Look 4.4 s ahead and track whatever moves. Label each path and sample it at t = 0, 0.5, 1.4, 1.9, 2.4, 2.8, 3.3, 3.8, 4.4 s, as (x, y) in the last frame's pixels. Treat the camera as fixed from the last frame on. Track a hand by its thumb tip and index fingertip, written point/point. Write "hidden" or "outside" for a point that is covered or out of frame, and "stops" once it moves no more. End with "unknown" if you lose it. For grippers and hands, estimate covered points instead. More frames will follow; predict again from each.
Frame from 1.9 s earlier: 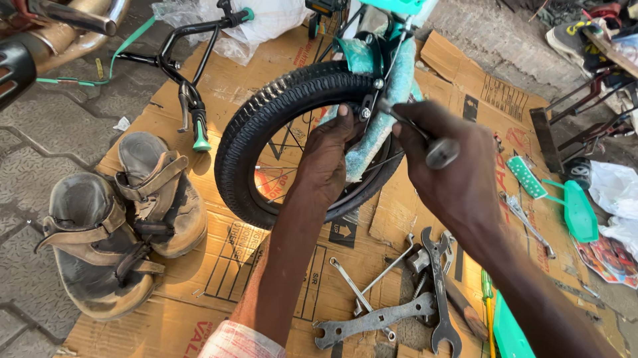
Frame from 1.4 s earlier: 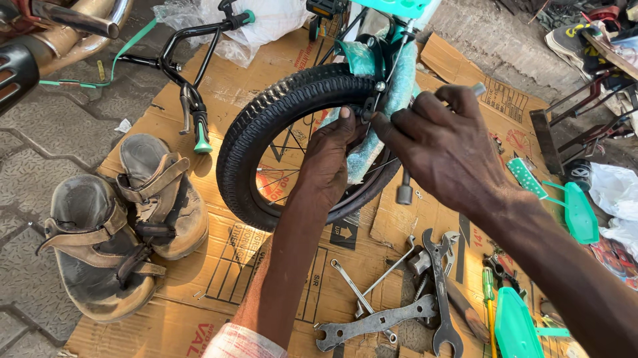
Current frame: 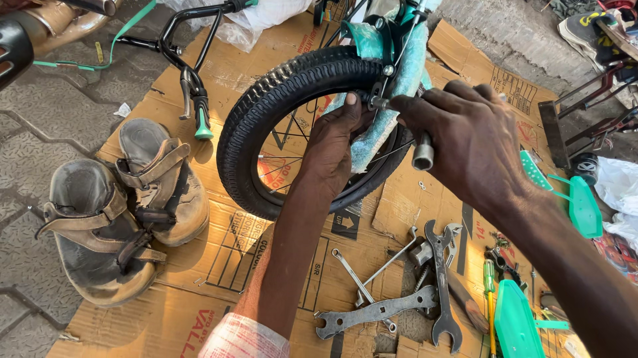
teal child's bicycle with basket: (377, 82) (375, 79) (378, 75) (382, 76) (388, 78) (392, 79) (397, 84) (396, 91) (391, 96)
Y-shaped socket wrench: (429, 121) (424, 120) (401, 136) (403, 140) (407, 139) (410, 144) (408, 152) (403, 164) (443, 239)
left hand: (355, 94)/(374, 105) (353, 93)/(373, 100) (349, 88)/(364, 93) (357, 86)/(368, 96) (364, 90)/(375, 105) (367, 92)/(369, 121) (368, 99)/(376, 127) (366, 108)/(374, 136) (357, 103)/(357, 131)
right hand: (414, 125)/(400, 109) (407, 125)/(394, 102) (386, 129)/(386, 115) (387, 129)/(391, 119) (391, 127)/(400, 125) (392, 122)/(403, 128) (387, 138)/(400, 130) (386, 134)/(398, 146) (420, 224)/(434, 227)

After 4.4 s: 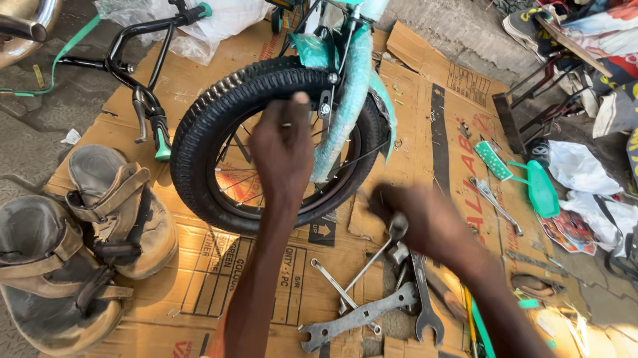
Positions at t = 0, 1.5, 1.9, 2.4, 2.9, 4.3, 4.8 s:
teal child's bicycle with basket: (327, 85) (369, 85) (374, 83) (368, 109) (409, 85) outside outside
Y-shaped socket wrench: (397, 219) (416, 179) stops
flat multi-hole spanner: (361, 316) (361, 316) (361, 316) (361, 316) (344, 310) hidden (541, 82)
left hand: (294, 94)/(301, 122) (378, 134)/(340, 157) (363, 120)/(335, 157) (366, 134)/(329, 156) (419, 154)/(362, 139) (415, 112)/(360, 38) (414, 93)/(364, 6)
right hand: (375, 207)/(389, 210) (391, 129)/(391, 98) (368, 132)/(383, 90) (365, 255)/(377, 228) (357, 308)/(359, 290) (573, 124)/(512, 113) outside

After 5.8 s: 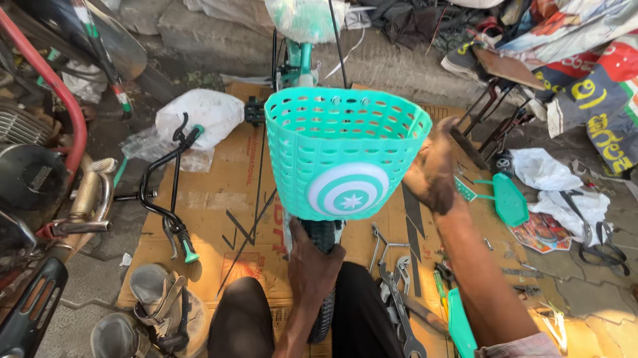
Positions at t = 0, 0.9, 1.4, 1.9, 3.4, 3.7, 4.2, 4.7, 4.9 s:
teal child's bicycle with basket: (324, 164) (320, 156) (317, 155) (315, 158) (292, 165) (292, 163) (293, 163) (314, 156) (314, 148)
large dark open-end spanner: (399, 310) (399, 310) (399, 310) (399, 310) (399, 310) (399, 310) (399, 310) (409, 282) (420, 283)
left hand: (336, 247)/(291, 215) (339, 238)/(293, 203) (336, 237)/(302, 205) (332, 238)/(299, 212) (280, 255)/(269, 224) (276, 244)/(262, 213) (273, 228)/(254, 201) (333, 192)/(311, 167) (337, 189)/(315, 169)
right hand: (458, 116)/(389, 112) (426, 89)/(367, 104) (500, 101)/(433, 105) (429, 118)/(372, 114) (358, 258)/(347, 268) (329, 248)/(334, 237) (378, 281)/(376, 280) (398, 314)/(408, 303) (404, 295)/(412, 292)

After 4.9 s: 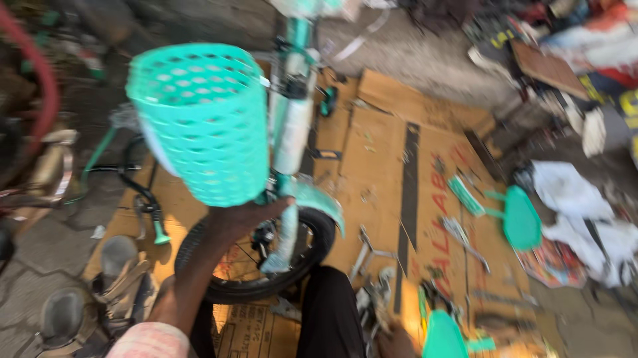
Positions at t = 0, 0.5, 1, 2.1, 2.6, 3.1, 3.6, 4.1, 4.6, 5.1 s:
teal child's bicycle with basket: (264, 154) (253, 156) (246, 153) (246, 153) (246, 153) (246, 153) (246, 153) (232, 160) (229, 159) (224, 164)
large dark open-end spanner: (384, 318) (364, 200) (300, 97) (343, 111) (353, 130) (321, 85) (299, 82) (303, 97) (301, 103) (290, 111)
left hand: (289, 205)/(271, 176) (265, 204)/(256, 180) (107, 173)/(103, 169) (293, 70)/(291, 53) (182, 134)/(159, 114) (155, 195)/(166, 219) (154, 63)/(142, 90) (137, 63)/(146, 106) (141, 65)/(136, 120) (134, 73)/(131, 121)
right hand: (375, 318)/(385, 316) (373, 205)/(377, 190) (317, 116)/(322, 91) (342, 118)/(353, 129) (362, 133)/(362, 117) (337, 95)/(341, 90) (325, 88)/(338, 88) (323, 105)/(333, 100) (316, 103)/(327, 100) (305, 103)/(318, 104)

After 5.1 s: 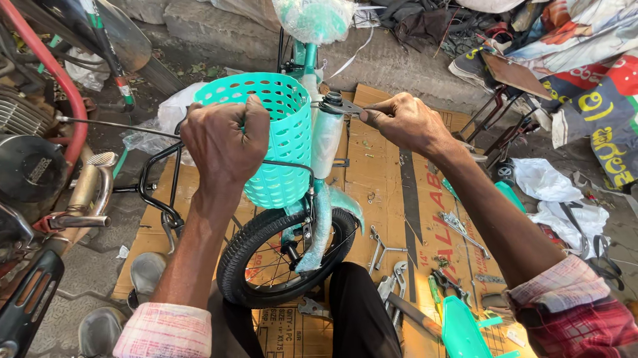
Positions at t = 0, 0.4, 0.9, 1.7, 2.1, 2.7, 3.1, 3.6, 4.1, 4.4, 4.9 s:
teal child's bicycle with basket: (299, 167) (299, 164) (295, 162) (292, 157) (289, 158) (291, 162) (291, 162) (299, 186) (309, 183) (332, 194) (328, 180)
large dark open-end spanner: (384, 119) (374, 118) (369, 119) (368, 106) (370, 108) (385, 205) (391, 321) (400, 357) stops
left hand: (256, 98)/(245, 135) (258, 98)/(249, 132) (250, 96)/(243, 130) (246, 100)/(242, 133) (244, 101)/(241, 132) (262, 106)/(240, 85) (328, 154)/(316, 137) (276, 244)/(247, 236) (312, 275)/(277, 273) (357, 294)/(316, 280) (347, 280)/(317, 268)
right hand: (362, 115)/(365, 115) (362, 115)/(367, 116) (358, 119)/(366, 121) (355, 110)/(353, 102) (352, 115)/(354, 108) (373, 194)/(378, 204) (380, 278)/(393, 265) (242, 76)/(258, 15) (352, 143)/(339, 131) (408, 183)/(398, 167) (350, 230)/(342, 218)

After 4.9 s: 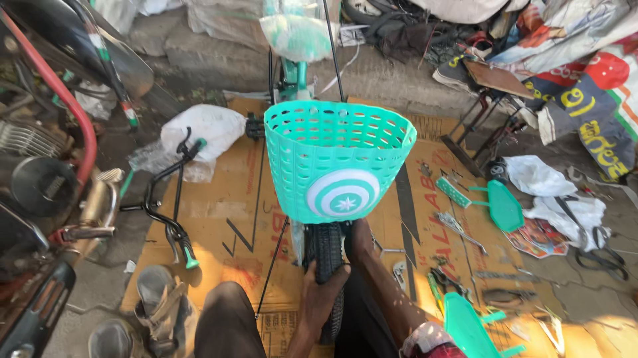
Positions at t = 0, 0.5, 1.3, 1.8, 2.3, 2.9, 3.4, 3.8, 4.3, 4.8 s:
teal child's bicycle with basket: (321, 174) (304, 171) (308, 175) (305, 174) (294, 172) (306, 165) (305, 168) (302, 166) stops
large dark open-end spanner: (399, 333) (399, 333) (399, 333) (399, 333) (399, 333) (409, 161) (336, 96) (242, 14) outside outside
left hand: (344, 263)/(316, 258) (319, 241)/(312, 240) (231, 83)/(274, 80) (191, 99)/(234, 104) (223, 203)/(239, 194) (324, 239)/(280, 209) (313, 238)/(292, 223) (307, 239)/(288, 218) (305, 237)/(285, 214) (300, 239)/(284, 213)
right hand: (346, 221)/(338, 211) (332, 203)/(321, 202) (328, 199)/(319, 195) (330, 191)/(312, 189) (386, 291)/(395, 291) (421, 188)/(421, 182) (305, 37)/(289, 43) (285, 49)/(274, 57) (296, 58)/(289, 70) (277, 35)/(253, 47)

